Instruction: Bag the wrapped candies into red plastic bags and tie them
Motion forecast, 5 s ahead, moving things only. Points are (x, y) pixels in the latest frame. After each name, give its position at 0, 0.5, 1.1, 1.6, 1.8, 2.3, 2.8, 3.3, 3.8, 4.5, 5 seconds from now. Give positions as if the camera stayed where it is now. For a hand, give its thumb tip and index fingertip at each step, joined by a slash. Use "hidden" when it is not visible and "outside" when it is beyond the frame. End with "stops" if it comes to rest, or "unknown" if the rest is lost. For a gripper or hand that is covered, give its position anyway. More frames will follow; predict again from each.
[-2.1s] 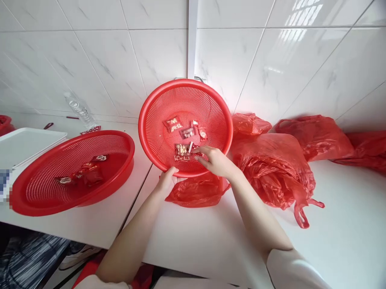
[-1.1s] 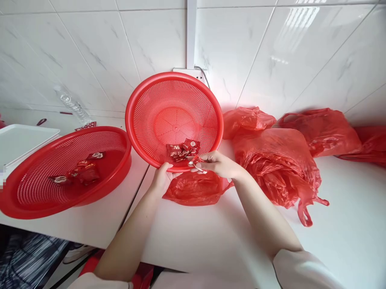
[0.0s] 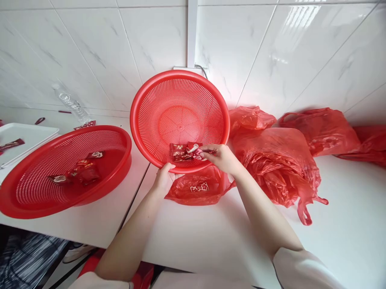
red plastic colander basket: (180, 121) (179, 122) (174, 123) (185, 120) (178, 121) (177, 120) (179, 120) (181, 121) (179, 122) (194, 122) (182, 121)
red and white candy packet: (195, 150) (202, 147) (194, 175) (194, 175) (194, 175) (194, 175) (194, 175) (194, 175) hidden hidden hidden
dark floral candy packet: hidden hidden hidden (193, 165) (194, 159) (204, 151) (202, 151) (204, 142) (197, 168) (191, 176) (187, 183)
red candy packet with cartoon print: hidden hidden hidden hidden hidden hidden hidden hidden (189, 153) (209, 153) (198, 152)
red patterned candy packet: (177, 150) (177, 150) (175, 150) (183, 149) (178, 149) (176, 148) (176, 148) (177, 149) (176, 150) (189, 152) (181, 150)
left hand: (176, 165)/(178, 161) (176, 164)/(179, 161) (175, 164)/(179, 158) (180, 167)/(184, 161) (176, 164)/(180, 159) (175, 164)/(176, 162) (175, 164)/(177, 161) (177, 165)/(180, 161) (176, 165)/(177, 166) (185, 171)/(187, 166) (179, 166)/(181, 163)
right hand: (201, 154)/(197, 152) (206, 151)/(205, 141) (202, 163)/(194, 160) (192, 179)/(183, 167) (196, 160)/(189, 156) (204, 146)/(202, 143) (203, 156)/(202, 151) (214, 150)/(206, 150) (203, 168)/(193, 147) (193, 168)/(188, 157) (196, 165)/(191, 164)

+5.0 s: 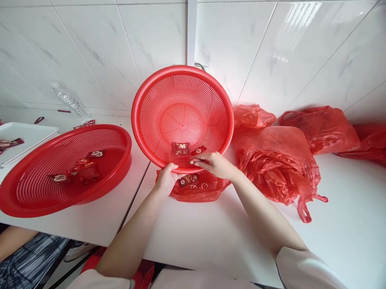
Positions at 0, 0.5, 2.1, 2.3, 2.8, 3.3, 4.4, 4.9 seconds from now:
red plastic colander basket: (182, 120) (181, 118) (199, 123) (191, 124) (185, 119) (176, 113) (163, 113) (165, 112)
small red wrapped candy: (196, 161) (204, 170) (207, 189) stops
red candy packet with cartoon print: (198, 150) (198, 150) (202, 164) (199, 166) (196, 159) (195, 178) hidden hidden
red patterned candy packet: (181, 149) (180, 147) (188, 151) (178, 158) (176, 155) (170, 152) (194, 169) (193, 180)
left hand: (179, 165)/(181, 161) (178, 164)/(178, 163) (184, 169)/(183, 170) (182, 167)/(183, 166) (179, 165)/(181, 161) (176, 163)/(180, 155) (159, 149)/(169, 145) (160, 149)/(169, 146)
right hand: (196, 164)/(191, 163) (203, 156)/(206, 164) (199, 167)/(198, 155) (201, 172)/(193, 165) (203, 163)/(195, 164) (199, 163)/(197, 160) (196, 166)/(194, 167) (200, 167)/(198, 171)

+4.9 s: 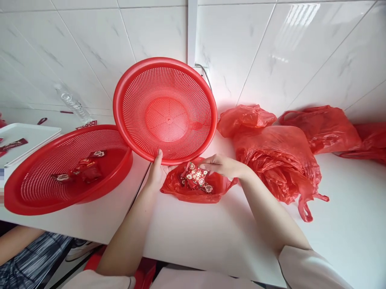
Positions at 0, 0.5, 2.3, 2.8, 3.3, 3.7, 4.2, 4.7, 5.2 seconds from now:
red plastic colander basket: (165, 112) (174, 99) (95, 121) (70, 193) (62, 166) stops
red plastic colander basket: (74, 171) (74, 171) hidden hidden (172, 135) (172, 129) stops
left hand: (160, 149)/(170, 146) (169, 158)/(176, 152) unknown
right hand: (201, 166)/(198, 170) (208, 150)/(211, 142) (193, 164)/(197, 153) (114, 201)/(122, 188) (136, 200)/(126, 182) (223, 176)/(220, 160) (237, 172)/(227, 161) (242, 167)/(234, 159) (249, 168)/(236, 158)

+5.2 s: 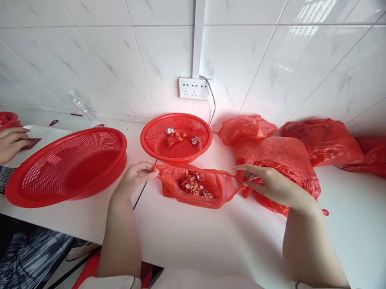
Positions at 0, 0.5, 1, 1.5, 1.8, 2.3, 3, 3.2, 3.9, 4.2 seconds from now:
red plastic bag: (197, 186) (210, 179) (203, 183) (206, 168) (205, 173) (214, 164) (219, 168) (219, 163) (208, 167) (213, 160)
left hand: (157, 174)/(157, 174) (182, 155)/(175, 121) (203, 150)/(208, 162) (180, 139)/(183, 145) (156, 170)/(157, 128) (196, 154)/(195, 148) (202, 151)/(203, 152) (205, 152)/(201, 155) (200, 152)/(195, 153) (208, 169)/(208, 139)
right hand: (248, 180)/(236, 169) (263, 144)/(266, 130) (221, 154)/(205, 141) (215, 174)/(213, 177) (228, 184)/(215, 173) (222, 163)/(227, 163) (217, 145)/(211, 150) (217, 148)/(208, 154) (205, 157)/(197, 158) (214, 163)/(211, 163)

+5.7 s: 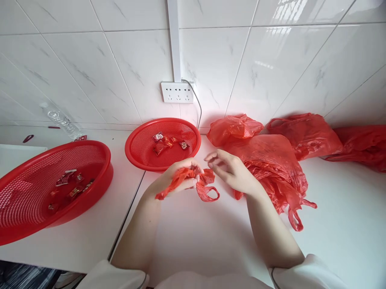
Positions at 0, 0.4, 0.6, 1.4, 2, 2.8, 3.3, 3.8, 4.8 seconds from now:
red plastic bag: (192, 179) (195, 183) (194, 181) (204, 191) (195, 194) (208, 189) (229, 199) (278, 199) outside
red plastic bag: (234, 128) (234, 128) (234, 128) (234, 128) (234, 128) (234, 128) (234, 128) (234, 128) (233, 114)
left hand: (201, 180)/(203, 177) (195, 165)/(197, 174) (192, 160)/(198, 156) (196, 164)/(204, 166) (189, 163)/(201, 160) (192, 167)/(190, 163) (183, 160)/(183, 158) (185, 162)/(184, 168) (189, 166)/(192, 166)
right hand: (212, 168)/(205, 165) (199, 177)/(192, 158) (200, 175)/(194, 154) (212, 171)/(213, 174) (217, 174)/(226, 174) (211, 182)/(214, 174) (246, 196)/(237, 198) unknown

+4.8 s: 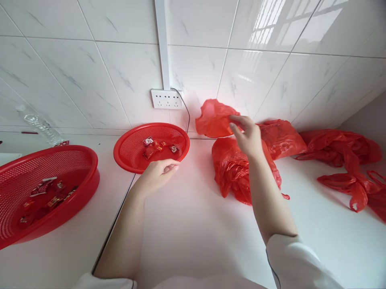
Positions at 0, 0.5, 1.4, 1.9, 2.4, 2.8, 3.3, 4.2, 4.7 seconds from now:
red plastic bag: (216, 120) (207, 168) (198, 193) (225, 189) (197, 208) (193, 195) (198, 207) (185, 207) (179, 221)
left hand: (178, 167)/(181, 167) (180, 159)/(169, 143) (173, 168)/(178, 157) (171, 173)/(174, 151) (161, 187)/(158, 175) (193, 207)/(197, 205) (165, 224)/(177, 206) unknown
right hand: (232, 125)/(230, 119) (233, 146)/(240, 151) (200, 184)/(197, 186) unknown

